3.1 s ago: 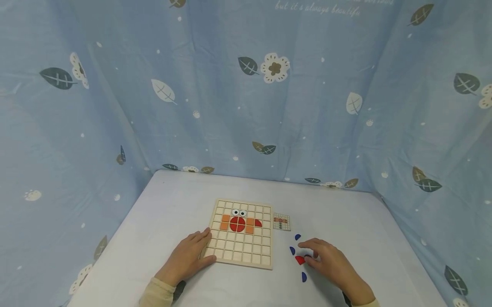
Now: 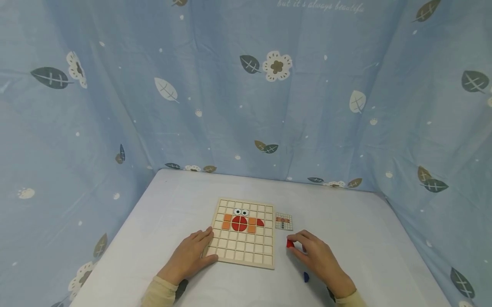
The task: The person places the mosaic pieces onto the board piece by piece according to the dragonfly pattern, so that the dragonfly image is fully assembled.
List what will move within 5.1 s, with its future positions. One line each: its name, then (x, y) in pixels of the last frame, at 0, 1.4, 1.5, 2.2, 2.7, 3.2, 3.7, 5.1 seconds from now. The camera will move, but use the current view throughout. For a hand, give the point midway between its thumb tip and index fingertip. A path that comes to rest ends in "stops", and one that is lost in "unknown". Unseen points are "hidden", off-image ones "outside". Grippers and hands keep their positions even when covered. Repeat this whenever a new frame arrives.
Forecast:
red quarter-circle mosaic piece: (290, 244) (262, 230) stops
right hand: (288, 248) (259, 233) (258, 232) (256, 232) (256, 232) (256, 232) (256, 233) (322, 261)

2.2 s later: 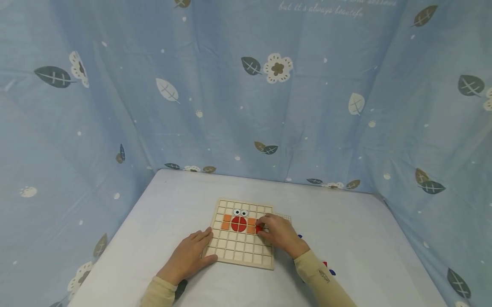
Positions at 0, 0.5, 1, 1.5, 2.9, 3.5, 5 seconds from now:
right hand: (256, 233) (255, 232) (255, 233) (255, 233) (321, 262) (324, 272) (322, 262)

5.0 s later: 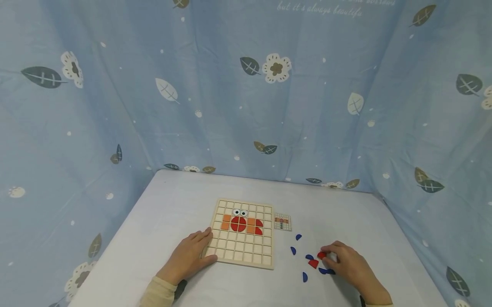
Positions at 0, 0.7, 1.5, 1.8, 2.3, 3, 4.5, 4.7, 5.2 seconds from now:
red quarter-circle mosaic piece: (322, 255) (301, 241) (270, 234) (256, 231) (239, 220) (225, 209) (218, 217) stops
right hand: (321, 262) (301, 246) (269, 239) (255, 236) (238, 223) (223, 213) (216, 221) stops

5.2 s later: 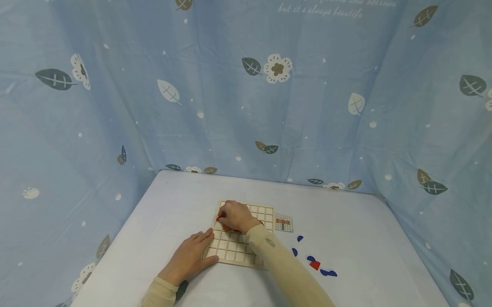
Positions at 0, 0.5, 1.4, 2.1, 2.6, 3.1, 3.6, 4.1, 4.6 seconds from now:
red quarter-circle mosaic piece: (315, 265) (315, 265) (315, 265) (315, 265) (315, 265) (315, 265) (316, 264) (316, 265) (311, 255)
right hand: (217, 222) (217, 222) (221, 217) (273, 231) (317, 247) (318, 270) (316, 271) (317, 272) (311, 261)

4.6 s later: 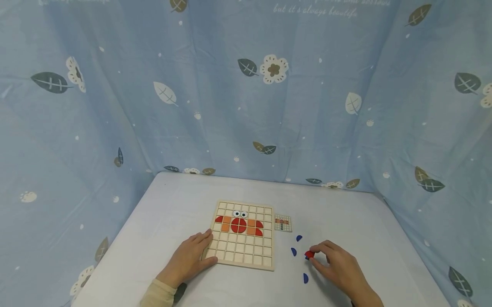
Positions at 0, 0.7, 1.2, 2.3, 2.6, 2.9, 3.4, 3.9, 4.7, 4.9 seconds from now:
red quarter-circle mosaic piece: (310, 254) (276, 242) (252, 233) (222, 220) (219, 224) stops
right hand: (309, 261) (276, 247) (251, 238) (219, 225) (216, 227) (215, 229) (215, 231) (214, 231) (231, 224) (245, 226)

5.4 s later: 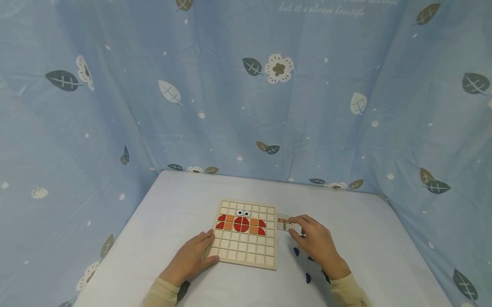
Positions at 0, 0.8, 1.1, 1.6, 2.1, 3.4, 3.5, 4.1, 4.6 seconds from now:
blue semicircle mosaic piece: (302, 236) (302, 236) (302, 237) (301, 238) (290, 232) (249, 230) (246, 231) (237, 234) (237, 235)
right hand: (287, 228) (301, 242) (299, 243) (300, 244) (289, 236) (246, 234) (243, 235) (233, 239) (233, 240)

